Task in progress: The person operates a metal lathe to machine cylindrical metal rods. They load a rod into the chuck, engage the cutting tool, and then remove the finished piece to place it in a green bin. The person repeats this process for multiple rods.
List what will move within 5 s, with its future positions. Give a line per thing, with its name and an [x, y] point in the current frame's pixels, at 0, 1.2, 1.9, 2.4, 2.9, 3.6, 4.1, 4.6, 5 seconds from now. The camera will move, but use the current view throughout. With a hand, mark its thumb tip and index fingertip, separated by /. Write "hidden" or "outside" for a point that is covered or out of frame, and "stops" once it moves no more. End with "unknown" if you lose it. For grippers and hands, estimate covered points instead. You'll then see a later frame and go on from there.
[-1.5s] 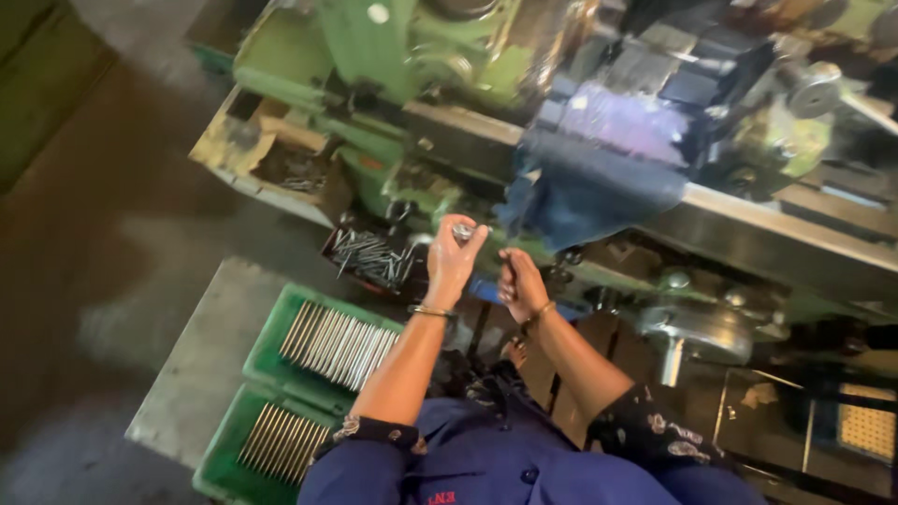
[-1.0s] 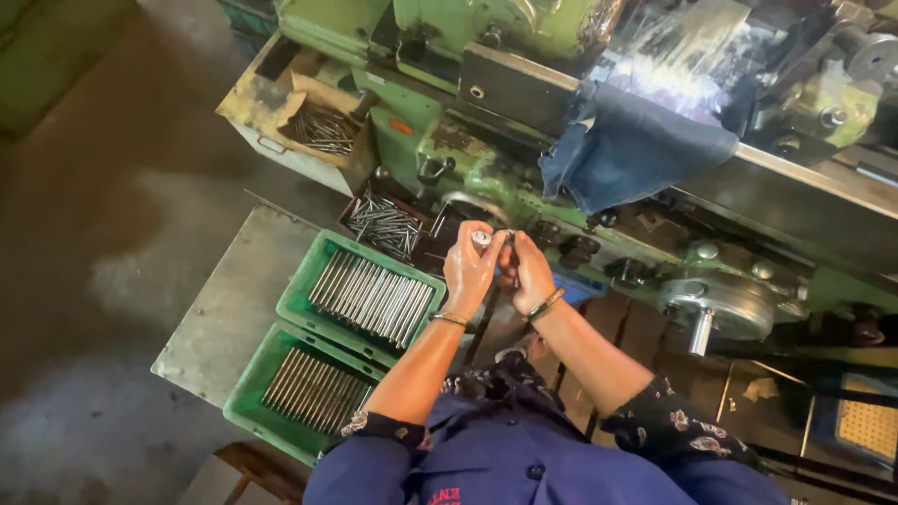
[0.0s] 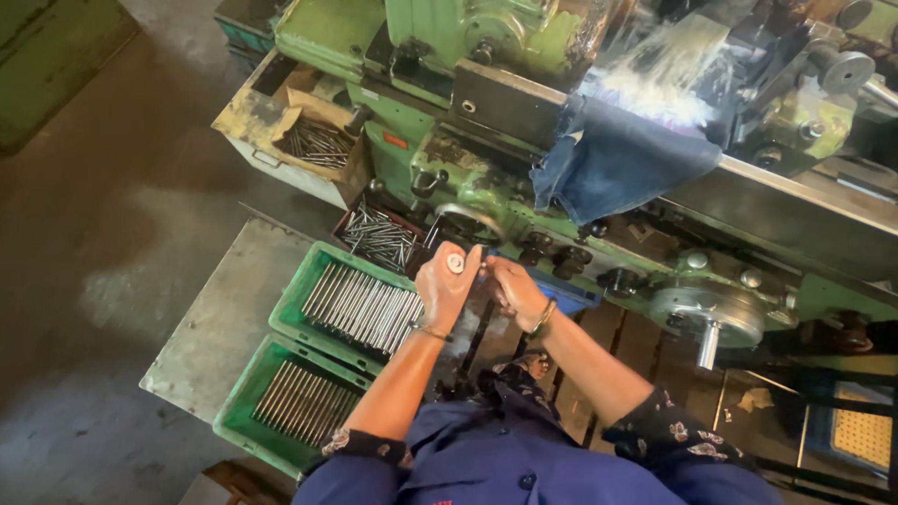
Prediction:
steel rod: hidden hidden hidden hidden hidden [473, 304] [482, 302] [437, 276] [439, 282]
ring-shaped metal drive clamp: [456, 262] [526, 263] [504, 283] [498, 295] [500, 310] [476, 290] [485, 301] hidden hidden
small hex key: [484, 265] [545, 274] [522, 288] [518, 298] [518, 312] [500, 295] [507, 309] hidden hidden
left hand: [483, 249]/[466, 260] [408, 311]/[409, 288] [300, 384]/[296, 376] [339, 403]/[333, 388] [327, 381]/[316, 373] [450, 274]/[486, 274] [460, 276]/[494, 303] [521, 343]/[489, 330] [535, 349]/[518, 340]
right hand: [495, 255]/[485, 272] [551, 266]/[546, 270] [532, 283]/[530, 289] [526, 294]/[527, 299] [530, 312]/[526, 314] [503, 301]/[504, 294] [510, 314]/[509, 308] [503, 339]/[503, 357] [510, 344]/[526, 377]

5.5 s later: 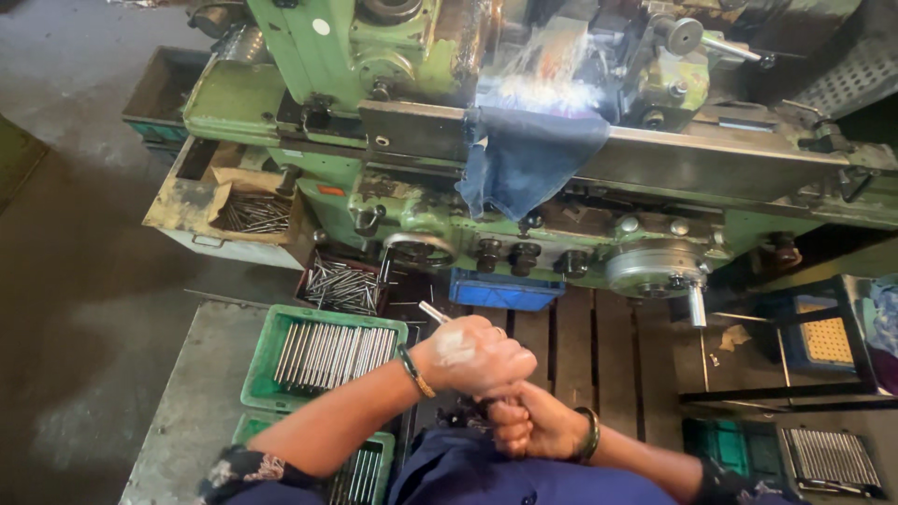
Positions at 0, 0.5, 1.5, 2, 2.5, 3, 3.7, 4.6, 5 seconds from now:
steel rod: hidden hidden [570, 37] [570, 37] [570, 37] [570, 37] [570, 37] [535, 49] [566, 72]
steel rod: [435, 313] [409, 340] [399, 355] [464, 197] [588, 16] [591, 29] [585, 27] [577, 15] [568, 29]
ring-shaped metal drive clamp: hidden [476, 375] [445, 224] [434, 169] outside [567, 17] [563, 13] [555, 5] [547, 19]
ring-shaped metal drive clamp: hidden hidden [532, 33] [532, 33] [532, 33] [532, 33] [532, 33] [509, 47] [512, 55]
tailstock lever with black knob: [734, 50] [734, 50] [734, 50] [734, 50] [721, 39] [716, 40] [716, 45] [713, 54] [712, 52]
left hand: [526, 378]/[509, 364] [490, 353]/[475, 366] [364, 334]/[376, 333] [458, 194]/[450, 183] [588, 4]/[587, 10] [579, 13]/[580, 32] [574, 10]/[574, 29] outside/[565, 13] [558, 9]/[557, 25]
right hand: [494, 387]/[511, 404] [503, 348]/[513, 388] [573, 313]/[558, 317] [736, 183]/[719, 176] [748, 42]/[750, 43] [743, 45]/[749, 48] [744, 51]/[749, 52] [736, 70]/[742, 79] [740, 68]/[745, 77]

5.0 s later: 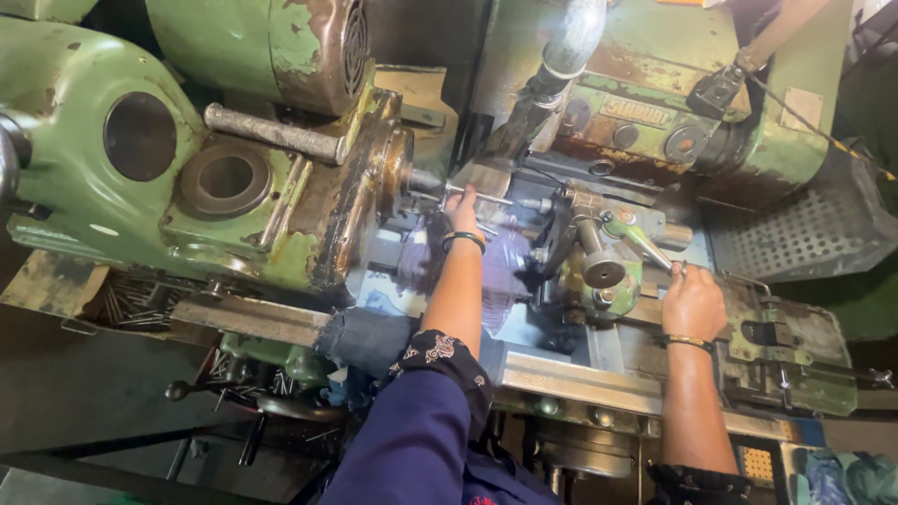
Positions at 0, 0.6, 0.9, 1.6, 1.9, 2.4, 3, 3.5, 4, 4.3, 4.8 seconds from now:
steel rod: [481, 227] hidden hidden [485, 225] [460, 234] [389, 259] [259, 445] outside outside outside outside
ring-shaped metal drive clamp: [418, 201] hidden hidden hidden hidden [387, 251] [264, 438] outside outside outside outside
tailstock lever with black knob: [644, 243] [646, 243] [648, 240] [651, 242] [663, 254] [663, 254] [663, 254] hidden hidden hidden hidden
left hand: [470, 165]/[470, 178] [467, 165]/[465, 173] [465, 167]/[460, 174] [466, 167]/[464, 172] [475, 179]/[473, 178] [414, 278]/[386, 225] [275, 446]/[261, 439] outside outside outside outside
right hand: [674, 267]/[681, 273] [678, 265]/[683, 273] [678, 263]/[684, 270] [681, 265]/[682, 257] [845, 437]/[816, 411] [653, 402]/[638, 399] [400, 435]/[390, 433] outside outside outside outside

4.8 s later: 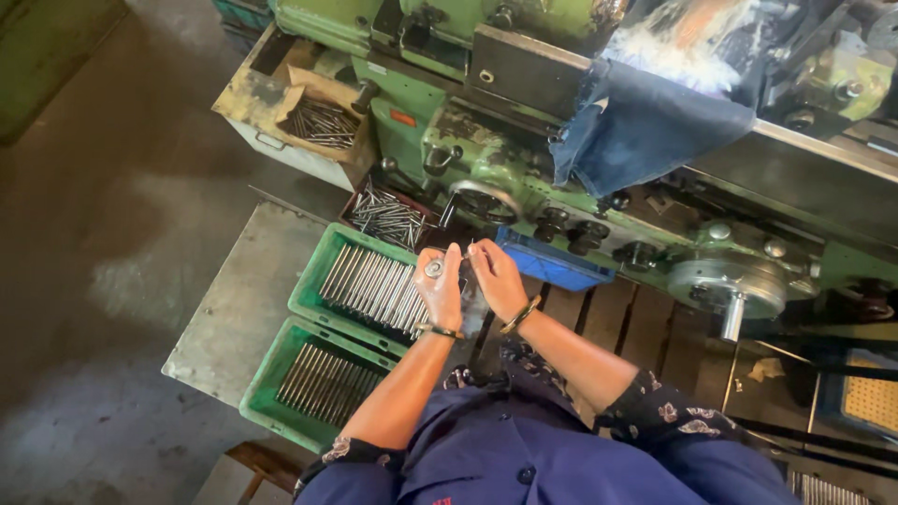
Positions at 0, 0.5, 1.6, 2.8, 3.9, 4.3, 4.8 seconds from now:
steel rod: [434, 269] [452, 252] hidden hidden hidden hidden hidden
steel rod: hidden hidden hidden [453, 332] [497, 287] [449, 277] [465, 247]
ring-shaped metal drive clamp: [434, 268] [453, 250] [508, 262] [482, 280] [499, 286] [530, 289] [452, 301]
small hex key: [470, 248] [491, 246] [526, 267] [505, 280] [525, 293] [541, 293] [559, 294]
left hand: [454, 246]/[448, 262] [473, 233]/[466, 242] [323, 317]/[314, 308] [428, 266]/[447, 283] [474, 261]/[508, 284] [559, 296]/[531, 277] [565, 304]/[547, 294]
right hand: [469, 248]/[470, 256] [478, 239]/[477, 239] [532, 260]/[531, 264] [509, 285]/[508, 281] [535, 297]/[524, 296] [556, 295]/[525, 304] [551, 304]/[535, 341]

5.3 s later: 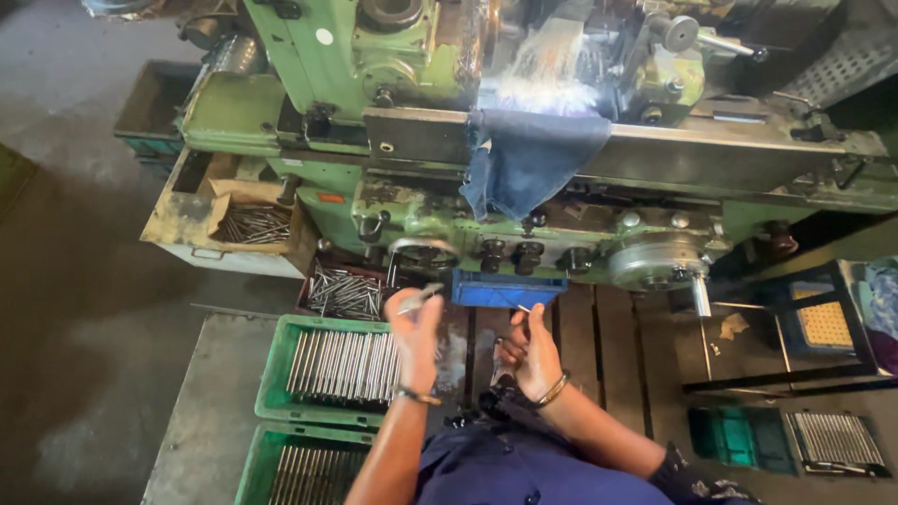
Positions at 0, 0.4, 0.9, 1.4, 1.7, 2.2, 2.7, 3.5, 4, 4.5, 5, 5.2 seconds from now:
steel rod: [420, 297] [373, 391] [391, 361] [389, 354] [372, 324] [542, 82] [590, 27] [583, 26] [583, 24] [576, 4] [566, 28] [564, 26]
ring-shaped metal drive clamp: [365, 377] [334, 394] [356, 355] [355, 351] [338, 324] [507, 52] [562, 13] [557, 19] [558, 17] outside [542, 23] [541, 22]
small hex key: [525, 310] [575, 389] [588, 394] [590, 387] hidden hidden hidden hidden hidden hidden hidden hidden
tailstock lever with black knob: [728, 45] [728, 45] [728, 45] [728, 45] [728, 45] [728, 45] [714, 27] [707, 40] stops
left hand: [433, 304]/[421, 302] [349, 374]/[359, 376] [376, 344]/[378, 346] [375, 336]/[377, 338] [368, 313]/[356, 308] [544, 72]/[537, 68] [586, 1]/[590, 10] [576, 1]/[575, 19] outside/[576, 15] outside [558, 2]/[556, 16] [556, 2]/[551, 15]
right hand: [539, 308]/[517, 325] [561, 381]/[566, 377] [569, 395]/[574, 394] [581, 385]/[585, 382] [703, 341]/[692, 348] [824, 79]/[814, 73] [740, 19]/[747, 21] [738, 33]/[743, 38] [739, 30]/[743, 34] [731, 45]/[736, 53] [736, 42]/[741, 50] [737, 40]/[742, 48]

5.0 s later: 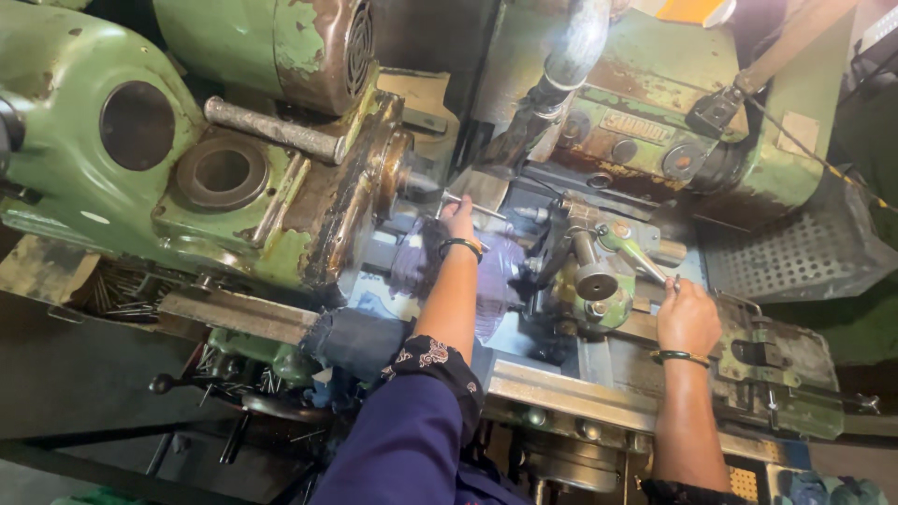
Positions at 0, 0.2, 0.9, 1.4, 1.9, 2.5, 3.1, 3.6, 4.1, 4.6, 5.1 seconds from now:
steel rod: hidden hidden hidden [479, 237] [489, 232] [530, 258] [265, 360] outside outside outside outside
ring-shaped metal drive clamp: hidden hidden hidden hidden hidden hidden [270, 356] outside outside outside outside
tailstock lever with black knob: [640, 257] [640, 256] [643, 255] [636, 262] [653, 264] [654, 272] [654, 272] hidden hidden hidden hidden
left hand: [467, 177]/[467, 188] [465, 177]/[460, 186] [467, 175]/[465, 184] [466, 173]/[471, 178] [473, 178]/[471, 182] [506, 197]/[505, 185] [268, 391]/[248, 366] outside outside outside outside
right hand: [669, 281]/[675, 288] [670, 280]/[676, 287] [673, 276]/[679, 283] [660, 286]/[668, 299] [702, 289]/[697, 280] [665, 456]/[641, 451] [564, 459]/[559, 451] outside outside outside outside

